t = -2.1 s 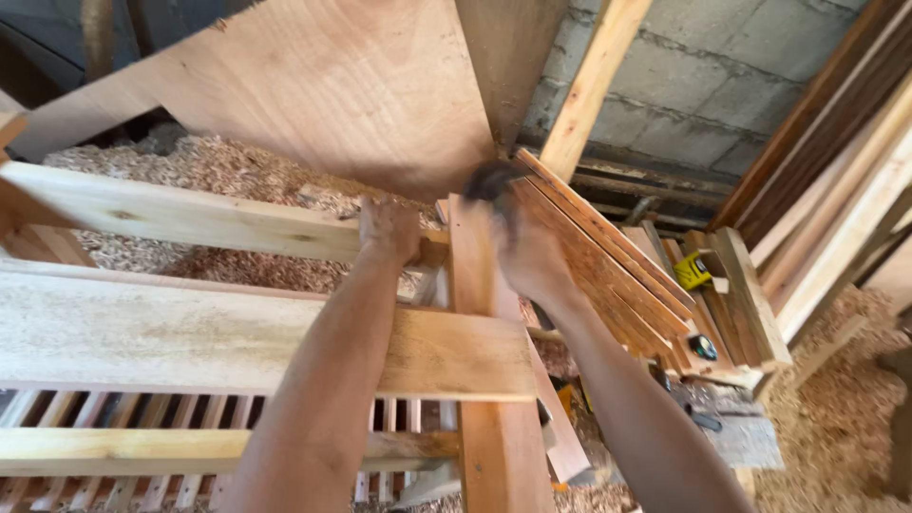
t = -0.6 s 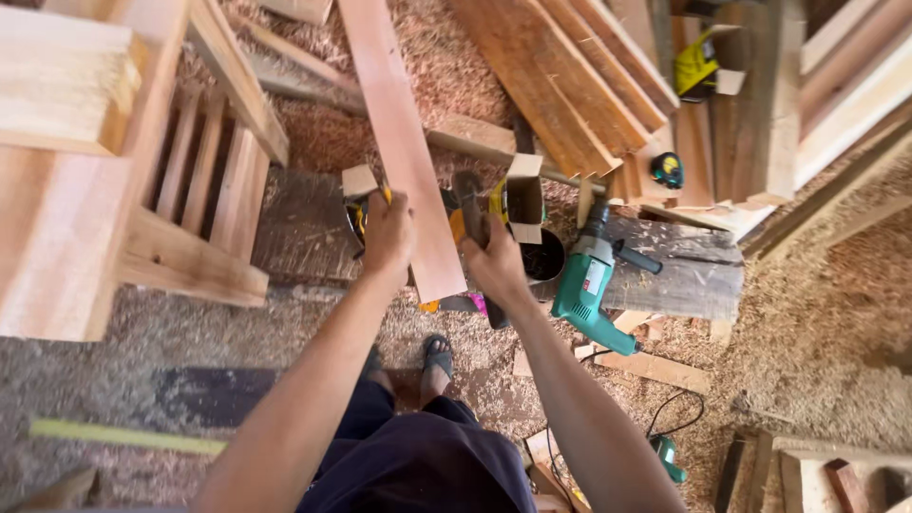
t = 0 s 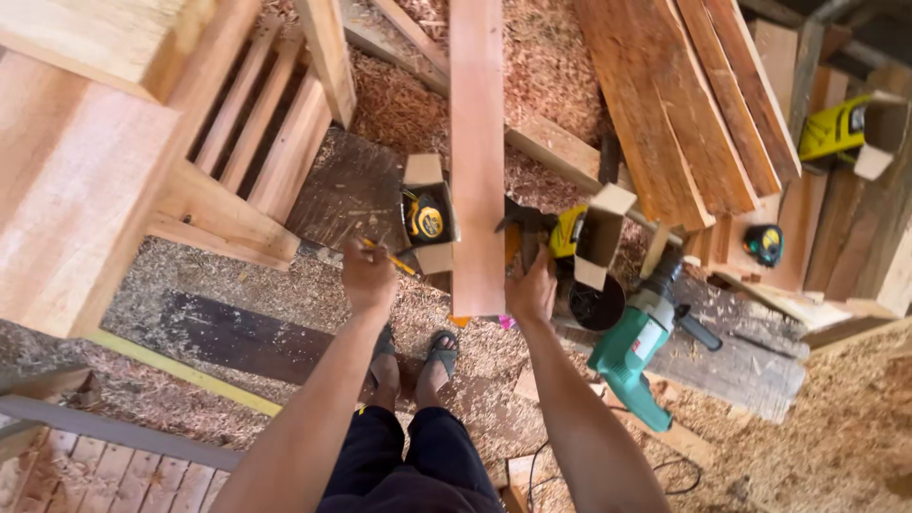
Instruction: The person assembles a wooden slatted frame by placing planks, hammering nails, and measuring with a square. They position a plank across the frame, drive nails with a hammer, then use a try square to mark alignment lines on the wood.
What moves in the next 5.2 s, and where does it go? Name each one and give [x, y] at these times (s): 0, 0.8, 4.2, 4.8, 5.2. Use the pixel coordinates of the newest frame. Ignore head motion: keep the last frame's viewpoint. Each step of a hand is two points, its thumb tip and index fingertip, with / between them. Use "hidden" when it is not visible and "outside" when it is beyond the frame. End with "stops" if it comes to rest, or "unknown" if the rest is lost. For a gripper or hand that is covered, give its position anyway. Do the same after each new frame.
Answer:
yellow pencil: [389, 258] [383, 235] hidden hidden [385, 232]
wide pale wooden plank: [86, 40] [86, 40] outside outside [12, 204]
left hand: [380, 238]/[373, 241] [387, 236]/[359, 218] outside [109, 292]/[178, 167] [330, 333]/[371, 212]
right hand: [514, 263]/[545, 235] [457, 277]/[485, 240] [269, 187]/[322, 165] [332, 190]/[361, 153] [571, 217]/[579, 209]

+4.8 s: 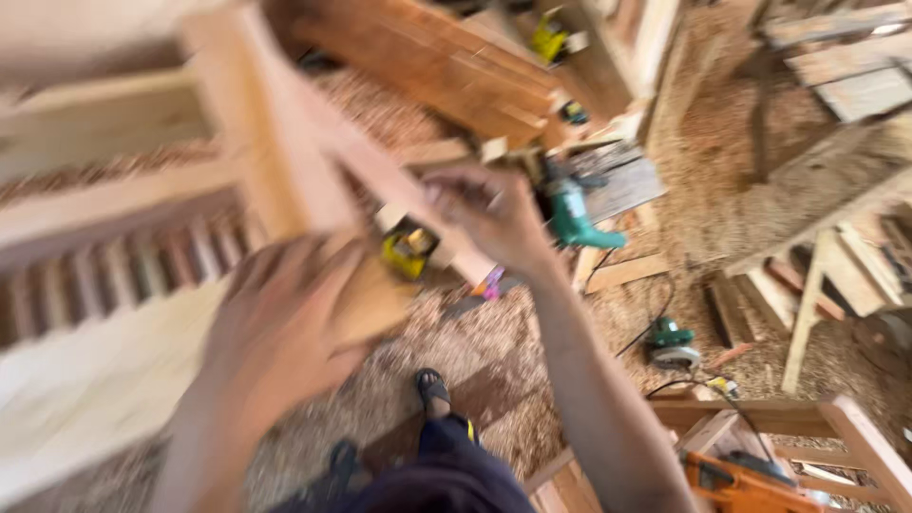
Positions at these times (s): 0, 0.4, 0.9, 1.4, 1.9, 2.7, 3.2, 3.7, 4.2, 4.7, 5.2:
claw hammer: [478, 218] [478, 218] [478, 218] [478, 218] [478, 218] [478, 218] [478, 218] [478, 218] [519, 283] [545, 304] [533, 268]
wide pale wooden plank: [164, 363] [316, 300] stops
thin pinkish wooden board: [392, 185] [392, 185] [390, 169] [385, 185] [391, 175] [420, 144] [331, 131] stops
orange try square with black handle: [464, 222] [464, 222] [464, 222] [457, 235] [468, 230] [502, 236] [492, 244] [556, 297] [500, 305] [533, 308] [486, 266]
left hand: [360, 350]/[354, 243] [483, 254]/[459, 179] [478, 250]/[463, 253] [447, 281]/[440, 295] [443, 284]/[437, 293] [473, 268]/[451, 269] [479, 262]/[477, 268] [538, 326]/[530, 317] [485, 328]/[479, 319] [525, 339]/[516, 337] [490, 275]/[477, 277]
right hand: [431, 191]/[423, 170] [492, 162]/[490, 157] [469, 270]/[465, 249] [457, 261]/[463, 264] [464, 254]/[472, 246] [499, 274]/[504, 259] [505, 272]/[501, 267] [537, 314]/[533, 312] [494, 298]/[501, 287] [523, 355]/[526, 351] [522, 318]/[533, 322]

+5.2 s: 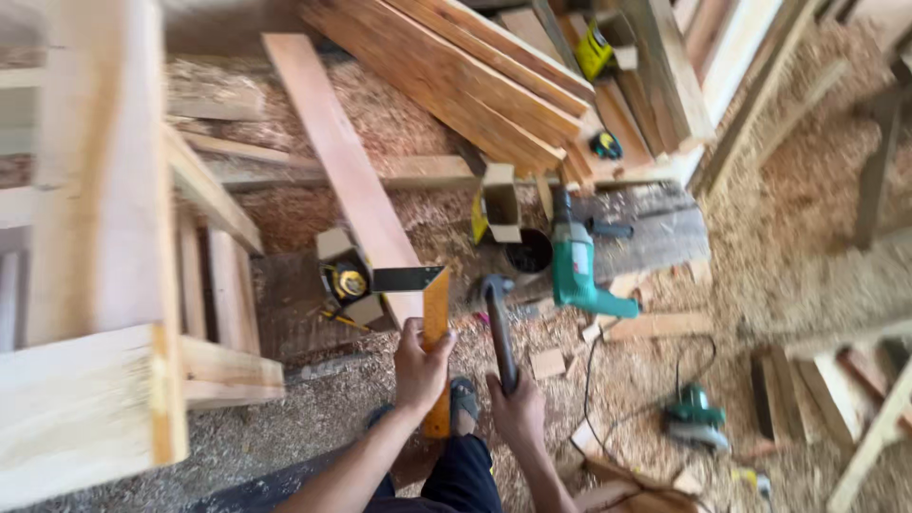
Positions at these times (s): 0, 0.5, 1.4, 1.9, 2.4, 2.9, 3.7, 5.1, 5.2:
claw hammer: [500, 335] [452, 278] [431, 265] [431, 265] [431, 265] [431, 265] hidden hidden hidden
wide pale wooden plank: [83, 413] [83, 413] [83, 413] [83, 413] outside outside outside outside outside
orange try square with black handle: [435, 328] [404, 292] [46, 283] outside outside outside outside outside outside
left hand: [451, 330]/[439, 328] [422, 295]/[403, 287] [23, 337]/[36, 272] outside outside outside outside outside outside
right hand: [490, 379]/[505, 385] [453, 314]/[471, 298] [170, 279]/[172, 237] outside/[26, 258] [18, 316]/outside [18, 335]/[8, 322] [20, 334]/[19, 316] [16, 335]/[12, 316] [21, 335]/[20, 315]

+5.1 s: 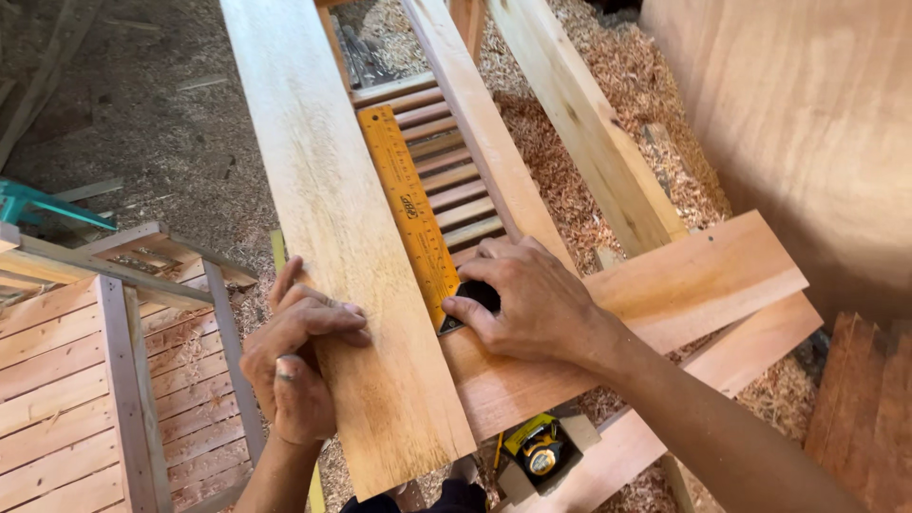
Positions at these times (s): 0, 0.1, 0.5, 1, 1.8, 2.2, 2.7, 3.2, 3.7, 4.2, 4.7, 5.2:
wide pale wooden plank: [331, 207] [329, 206] [330, 215] [329, 215] [332, 209] [329, 205] [332, 202] [328, 204] [327, 203] [327, 202] [324, 200] [328, 188]
left hand: [277, 359]/[356, 321] [270, 363]/[357, 323] [277, 362]/[354, 325] [282, 357]/[357, 327] [334, 305]/[311, 273] [326, 308]/[338, 285] [333, 304]/[344, 290] [332, 311]/[343, 283] [330, 311]/[341, 286] [330, 308]/[343, 286] [327, 310]/[340, 288] [338, 302]/[347, 289]

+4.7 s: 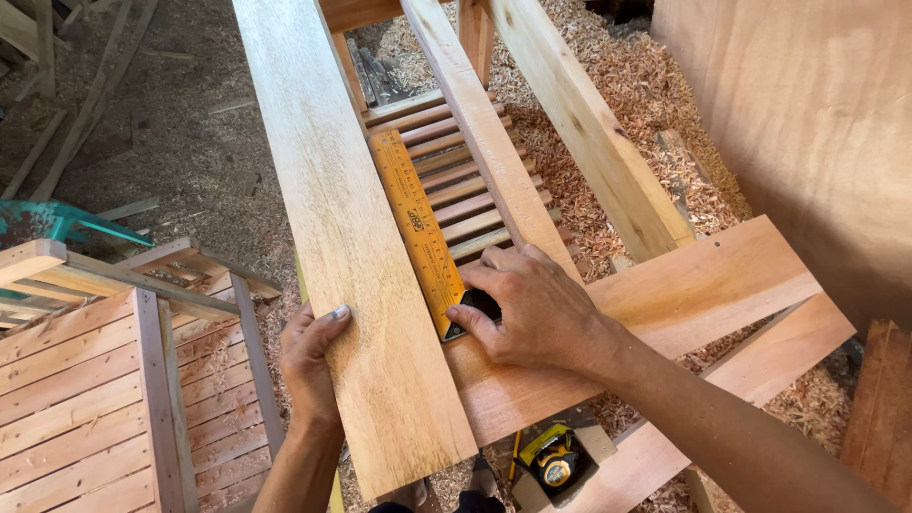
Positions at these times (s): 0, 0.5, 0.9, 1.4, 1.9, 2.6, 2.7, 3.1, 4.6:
wide pale wooden plank: [341, 214] [341, 203] [342, 186] [351, 205] [345, 196] [341, 212] [340, 212] [340, 211] [337, 200]
left hand: [342, 319]/[354, 297] [352, 311]/[361, 298] [356, 298]/[373, 278] [355, 309]/[367, 290] [349, 314]/[359, 295] [348, 314]/[357, 291] [346, 314]/[357, 290] [347, 314]/[357, 293] [331, 250]/[274, 177]

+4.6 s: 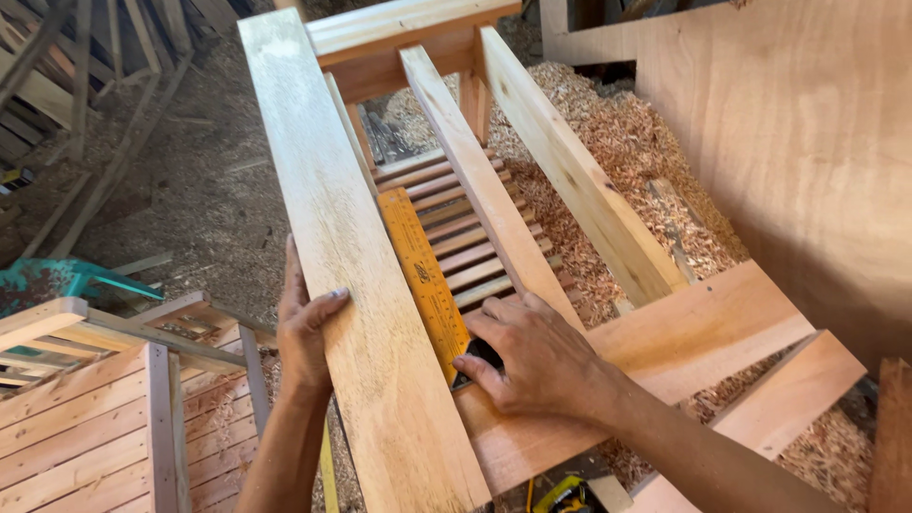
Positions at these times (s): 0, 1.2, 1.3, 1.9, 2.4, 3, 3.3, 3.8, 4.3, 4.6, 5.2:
wide pale wooden plank: [349, 256] [347, 260] [349, 262] [356, 269] [365, 275] [355, 273] [353, 271] [351, 260] [349, 260] [351, 261] [357, 253]
left hand: [344, 303]/[291, 237] [342, 299]/[292, 233] [341, 313]/[290, 266] [360, 352]/[347, 320] [362, 351]/[349, 314] [359, 360]/[321, 311] [358, 360]/[311, 303] [360, 362]/[312, 307] [361, 357]/[310, 302] [346, 294]/[295, 243] [330, 246]/[284, 200]

